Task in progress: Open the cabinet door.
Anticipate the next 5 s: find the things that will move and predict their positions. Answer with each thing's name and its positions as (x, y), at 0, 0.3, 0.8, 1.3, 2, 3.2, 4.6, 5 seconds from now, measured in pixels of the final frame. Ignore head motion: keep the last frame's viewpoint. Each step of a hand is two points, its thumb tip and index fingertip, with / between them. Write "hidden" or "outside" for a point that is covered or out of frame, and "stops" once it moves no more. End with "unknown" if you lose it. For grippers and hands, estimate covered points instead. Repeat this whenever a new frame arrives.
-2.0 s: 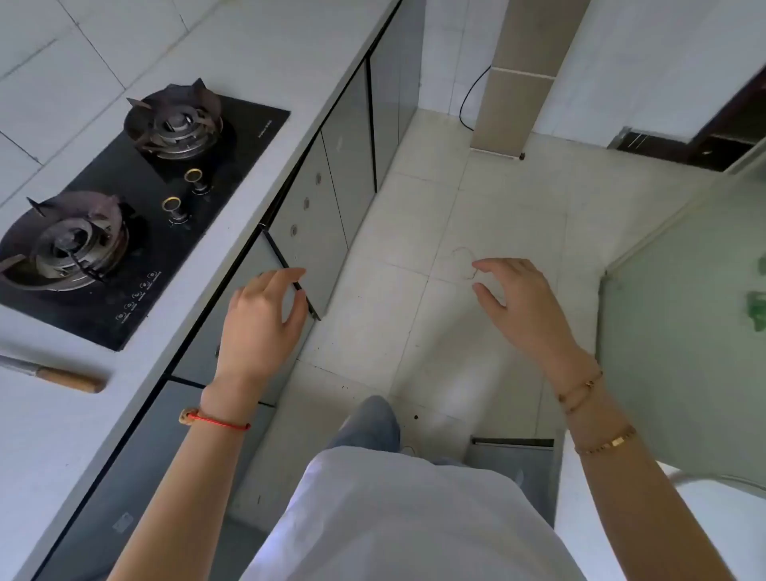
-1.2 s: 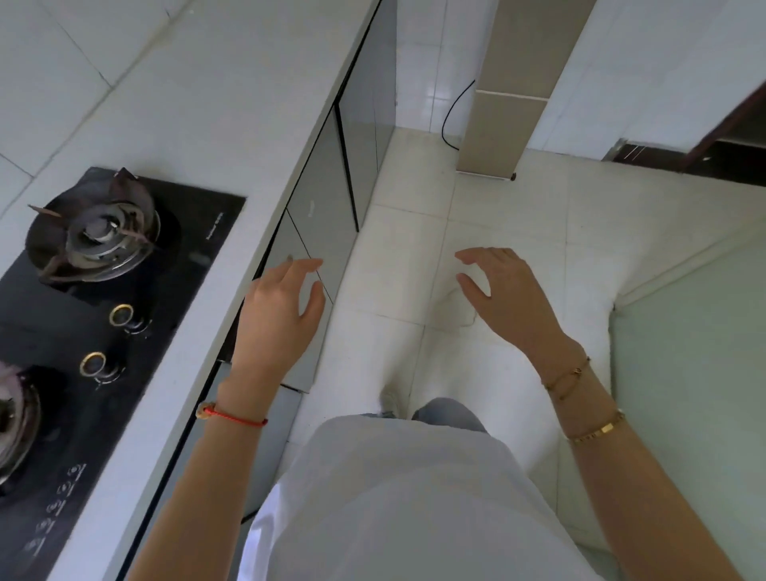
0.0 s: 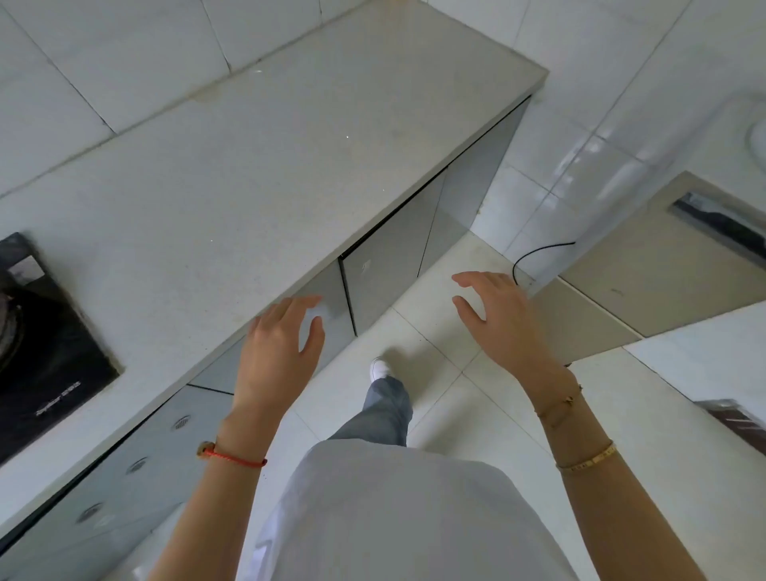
grey cabinet door with black trim (left-hinged): (314, 326) (314, 326) (314, 326) (314, 326) (314, 326) (314, 326) (307, 340) (309, 353)
left hand: (314, 322)/(317, 301) (314, 248)/(313, 231) (319, 228)/(310, 216) (382, 250)/(365, 241) (393, 307)/(379, 300) (349, 309)/(340, 301) (338, 305)/(333, 297) (376, 314)/(350, 321)
right hand: (460, 301)/(458, 282) (434, 207)/(429, 193) (403, 156)/(392, 148) (423, 166)/(407, 164) (425, 233)/(411, 228) (371, 278)/(361, 270) (362, 288)/(350, 271) (372, 305)/(361, 290)

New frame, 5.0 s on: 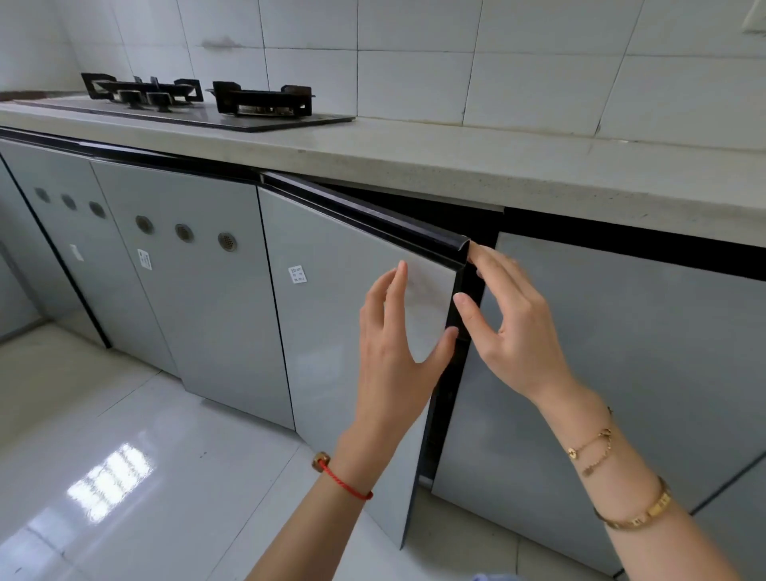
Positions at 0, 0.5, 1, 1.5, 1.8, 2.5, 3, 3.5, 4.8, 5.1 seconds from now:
grey cabinet door with black trim (left-hinged): (347, 347) (316, 356) (247, 386) (202, 375) (191, 358) (183, 353) stops
grey cabinet door with black trim (right-hinged): (604, 389) (604, 389) (604, 389) (604, 389) (604, 389) (604, 389) (604, 389) (615, 376) (691, 551) outside
left hand: (450, 327)/(403, 265) (361, 365)/(315, 311) (178, 397)/(146, 351) (28, 379)/outside outside (137, 367)/(90, 322) (419, 319)/(405, 274) (512, 298)/(499, 262) (626, 561)/(600, 494) outside
right hand: (459, 291)/(469, 243) (365, 331)/(358, 269) (172, 354)/(156, 277) (20, 357)/outside outside (191, 322)/(189, 257) (448, 290)/(457, 243) (514, 280)/(532, 231) (690, 494)/outside outside

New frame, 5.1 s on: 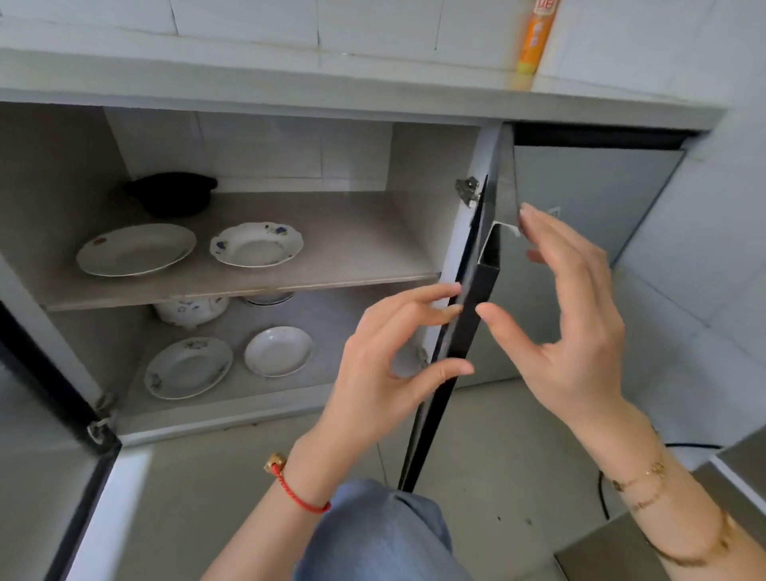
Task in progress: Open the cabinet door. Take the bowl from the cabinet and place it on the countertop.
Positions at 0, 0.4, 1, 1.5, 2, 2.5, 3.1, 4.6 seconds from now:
grey cabinet door with black trim (right-hinged): (473, 311) (525, 317) (548, 336) (494, 336) stops
white bowl with orange fruit print: (136, 249) (136, 249) (136, 249) (136, 249) (136, 249) (136, 249) (138, 239) (151, 287)
left hand: (474, 363)/(451, 318) (567, 388)/(571, 321) (664, 376)/(682, 306) (583, 324)/(597, 278) (302, 284)/(307, 245) (69, 311)/(62, 287) (88, 257)/(71, 242) (79, 308)/(47, 276)
right hand: (485, 292)/(529, 220) (603, 321)/(668, 242) (765, 321)/outside (749, 284)/outside (420, 269)/(420, 224) (254, 271)/(248, 246) (184, 227)/(187, 214) (214, 261)/(212, 243)

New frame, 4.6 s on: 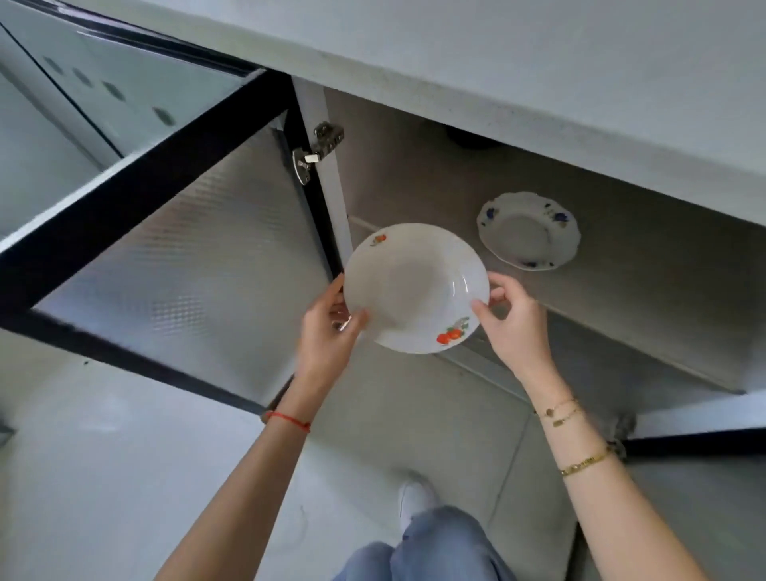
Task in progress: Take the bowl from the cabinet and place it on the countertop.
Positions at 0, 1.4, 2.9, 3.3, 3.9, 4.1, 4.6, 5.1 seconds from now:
white bowl with orange fruit print: (415, 287) hidden outside outside outside outside outside outside

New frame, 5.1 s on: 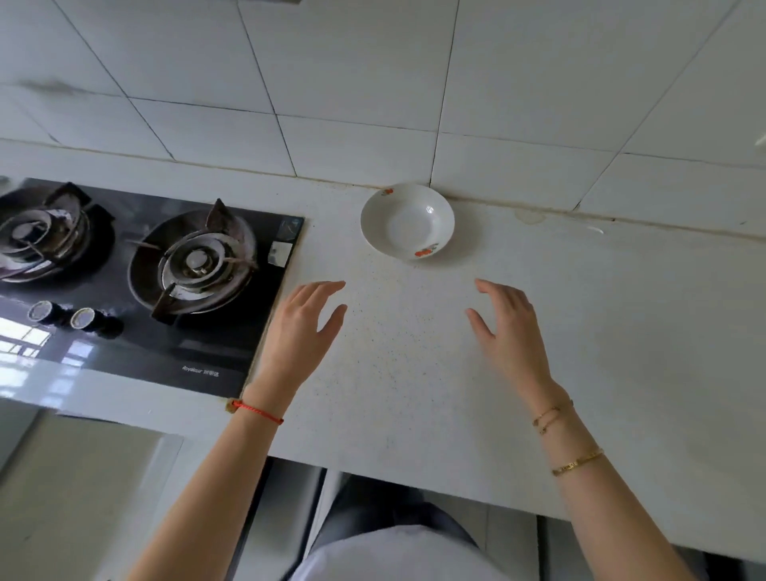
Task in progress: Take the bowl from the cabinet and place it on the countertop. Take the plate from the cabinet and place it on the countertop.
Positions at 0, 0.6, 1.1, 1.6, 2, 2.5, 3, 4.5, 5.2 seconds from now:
scalloped plate with blue flowers: hidden hidden (451, 431) (451, 431) (451, 431) (451, 431) (451, 431) (451, 448) outside
left hand: (343, 308)/(341, 285) outside/(298, 550) outside outside outside (412, 477)/(409, 462) (416, 417)/(408, 401) (422, 446)/(422, 437) outside
right hand: (471, 311)/(480, 285) outside/(518, 550) outside outside outside (504, 481)/(511, 464) (482, 422)/(489, 409) (477, 449)/(481, 434) outside

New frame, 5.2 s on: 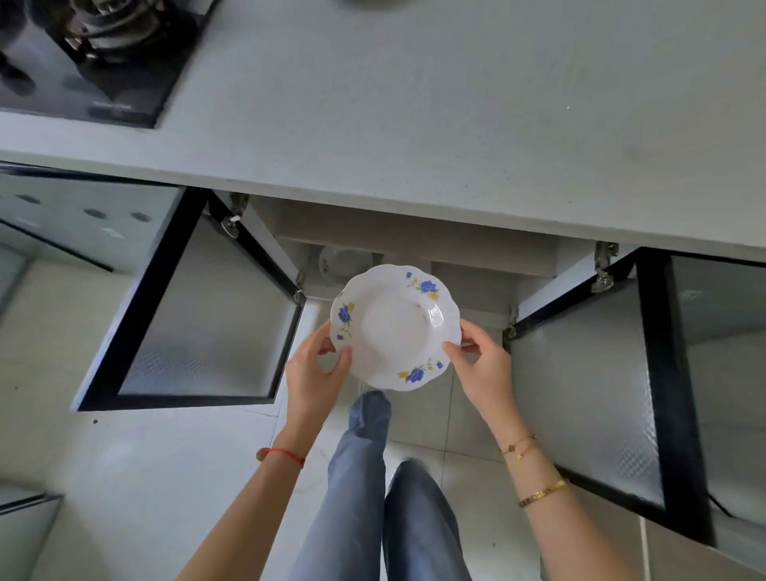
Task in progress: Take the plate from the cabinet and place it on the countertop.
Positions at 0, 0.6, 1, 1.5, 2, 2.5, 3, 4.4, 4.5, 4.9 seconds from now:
scalloped plate with blue flowers: (395, 327) (353, 356) (297, 309) (364, 95) outside outside outside outside outside outside
left hand: (349, 351)/(343, 323) (274, 379)/(258, 328) (215, 338)/(195, 269) (281, 146)/(269, 101) outside outside outside outside outside outside
right hand: (447, 345)/(450, 324) (462, 382)/(473, 333) (436, 349)/(452, 296) (470, 161)/(481, 128) outside outside outside outside outside outside

